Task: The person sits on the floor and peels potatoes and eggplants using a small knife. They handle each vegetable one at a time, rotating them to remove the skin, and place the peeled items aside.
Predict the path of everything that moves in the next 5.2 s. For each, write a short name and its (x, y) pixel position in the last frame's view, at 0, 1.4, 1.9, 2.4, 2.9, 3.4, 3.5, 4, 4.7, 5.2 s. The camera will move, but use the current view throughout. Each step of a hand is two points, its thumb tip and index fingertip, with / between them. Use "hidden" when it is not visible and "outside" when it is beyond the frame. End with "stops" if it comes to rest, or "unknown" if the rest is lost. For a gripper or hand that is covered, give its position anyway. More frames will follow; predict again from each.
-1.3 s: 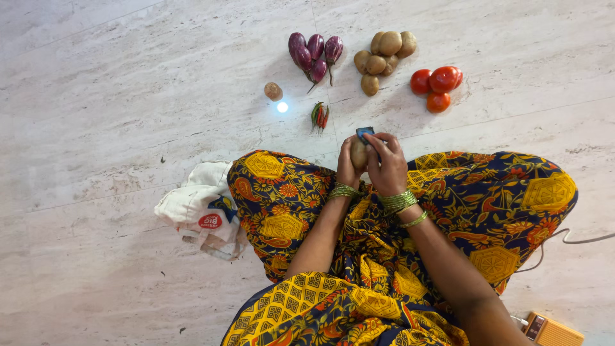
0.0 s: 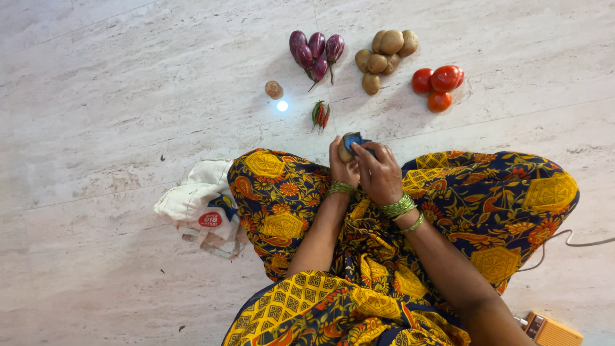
large brown potato: (346, 152) (385, 103) (388, 79) stops
small blue scrubbing pad: (354, 143) (394, 96) (395, 70) (387, 94) (373, 122) (373, 137) (371, 137) (377, 148) stops
white printed cloth bag: (204, 208) (204, 208) (204, 208) (204, 208) (195, 187) (206, 179) (201, 179) (219, 196) (214, 185) (214, 182)
left hand: (335, 139)/(351, 140) (334, 130)/(352, 124) (334, 130)/(353, 126) (338, 127)/(347, 121) (200, 191)/(210, 188) (200, 196)/(199, 193) (200, 190)/(198, 186) (225, 200)/(227, 194) (216, 175)/(219, 173) (213, 180)/(215, 179)
right hand: (358, 157)/(355, 144) (371, 107)/(398, 93) (376, 87)/(398, 69) (383, 97)/(389, 92) (372, 124)/(376, 118) (373, 137)/(375, 132) (373, 138)/(375, 132) (379, 148)/(381, 142) (381, 152)/(384, 146) (381, 154)/(384, 147)

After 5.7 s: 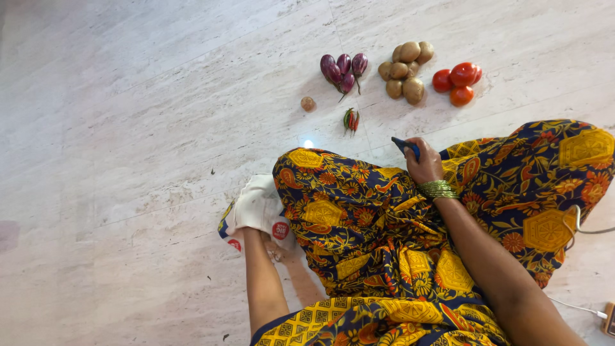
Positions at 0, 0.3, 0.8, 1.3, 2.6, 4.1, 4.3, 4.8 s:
small blue scrubbing pad: (406, 146) (403, 147) (401, 142) (412, 140) (383, 151) (354, 104) (357, 86) (352, 85)
white printed cloth bag: (255, 209) (257, 217) (241, 220) stops
oval brown potato: hidden hidden (245, 251) (338, 154) (377, 165) (365, 109) (364, 123) hidden
left hand: (262, 191)/(263, 192) (281, 200)/(279, 199) (249, 256)/(237, 247) (338, 155)/(341, 144) (376, 153)/(387, 152) (353, 101)/(369, 102) (354, 107)/(366, 103) (360, 107)/(374, 103)
right hand: (407, 148)/(408, 141) (404, 148)/(407, 141) (401, 144)/(403, 138) (412, 140)/(413, 135) (387, 160)/(386, 151) (365, 118)/(353, 107) (365, 102)/(356, 88) (351, 108)/(350, 83)

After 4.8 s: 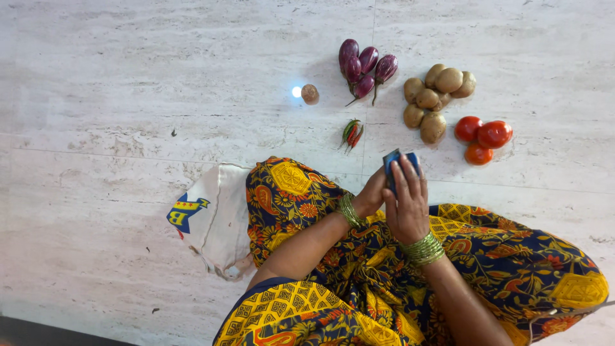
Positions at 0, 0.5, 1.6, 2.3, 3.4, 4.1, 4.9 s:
small blue scrubbing pad: (398, 163) (386, 165) (406, 172) (425, 170) (416, 176) (427, 173) (397, 181)
oval brown potato: hidden hidden (394, 164) hidden hidden (402, 179) (395, 165)
left hand: (391, 164)/(408, 162) (380, 154)/(397, 158) (386, 151)/(404, 154) (409, 178)/(419, 173) (407, 194)/(414, 174) (393, 166)/(416, 167) (383, 158)/(404, 162)
right hand: (387, 188)/(397, 161) (379, 191)/(391, 162) (372, 204)/(402, 169) (395, 197)/(419, 165) (386, 206)/(411, 172) (394, 201)/(420, 169) (368, 217)/(393, 178)

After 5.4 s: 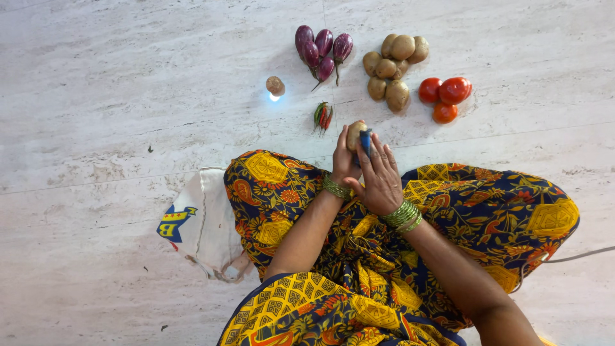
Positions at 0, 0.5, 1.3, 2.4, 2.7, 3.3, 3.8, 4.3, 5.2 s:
small blue scrubbing pad: (365, 142) (372, 136) (379, 130) (382, 130) (369, 142) (371, 140) (367, 140) (362, 141) (401, 133)
oval brown potato: (356, 135) (359, 137) hidden hidden (359, 145) hidden hidden hidden (361, 149)
left hand: (345, 126)/(365, 122) (349, 127)/(368, 125) (377, 149)/(382, 133) (364, 134)/(381, 133) (354, 133)/(372, 135) (365, 151)/(376, 139) (359, 145)/(376, 140) (365, 155)/(371, 140) (345, 135)/(370, 136)
right hand: (344, 180)/(361, 139) (348, 172)/(366, 134) (358, 163)/(377, 126) (359, 161)/(376, 128) (351, 177)/(365, 141) (354, 173)/(368, 139) (349, 174)/(362, 138) (346, 176)/(358, 140) (403, 141)/(409, 121)

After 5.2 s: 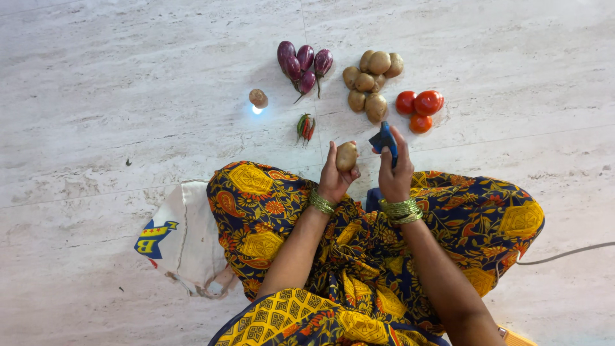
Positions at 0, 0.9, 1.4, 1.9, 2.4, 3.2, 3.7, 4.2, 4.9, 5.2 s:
small blue scrubbing pad: (384, 141) (347, 159) (349, 158) (357, 148) (347, 154) (360, 146) (356, 151) (346, 158) (353, 150) (344, 158)
oval brown potato: (346, 157) (347, 147) (347, 149) (346, 152) (352, 143) (348, 151) (342, 152) (338, 151) (343, 141) (346, 137)
left hand: (330, 143)/(354, 144) (336, 143)/(353, 146) (335, 144)/(358, 145) (337, 142)/(354, 144) (338, 141)/(358, 141) (338, 139)/(355, 135) (332, 142)/(349, 140) (330, 142)/(345, 137) (344, 145)/(359, 140) (334, 137)/(353, 136)
right hand: (387, 149)/(392, 130) (355, 176)/(343, 159) (356, 178)/(343, 153) (359, 165)/(353, 137) (347, 176)/(343, 147) (357, 156)/(359, 135) (353, 163)/(355, 140) (347, 173)/(345, 149) (352, 161)/(353, 139) (345, 170)/(346, 146)

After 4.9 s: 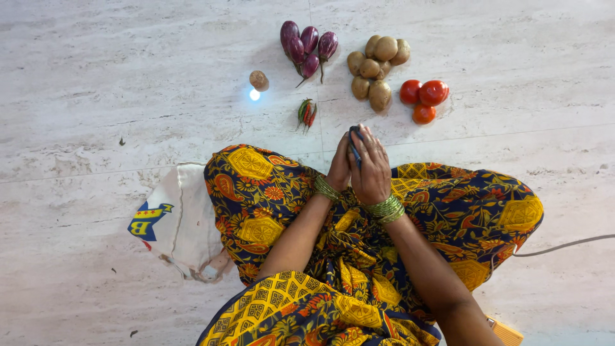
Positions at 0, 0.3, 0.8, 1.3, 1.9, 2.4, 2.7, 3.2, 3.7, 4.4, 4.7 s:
small blue scrubbing pad: (355, 142) (345, 150) (359, 142) (373, 139) (376, 139) (372, 133) (375, 140) (378, 132) (368, 138) (375, 138) (378, 131)
oval brown potato: (344, 133) (346, 129) (348, 132) (358, 133) (361, 137) (362, 138) (363, 140) (360, 139) (357, 138) (360, 139) hidden
left hand: (344, 137)/(360, 132) (335, 129)/(354, 128) (336, 131)/(346, 119) (359, 142)/(358, 123) (365, 149)/(358, 128) (370, 158)/(366, 134) (366, 151)/(358, 130) (373, 161)/(373, 139) (361, 148)/(352, 129) (361, 152)/(355, 128) (371, 156)/(367, 133)
right hand: (354, 154)/(356, 131) (346, 163)/(348, 138) (355, 154)/(360, 132) (369, 146)/(373, 127) (375, 145)/(375, 129) (369, 143)/(374, 124) (377, 143)/(366, 139) (379, 141)/(376, 128) (367, 147)/(370, 129) (371, 144)/(370, 128) (374, 140)/(374, 125)

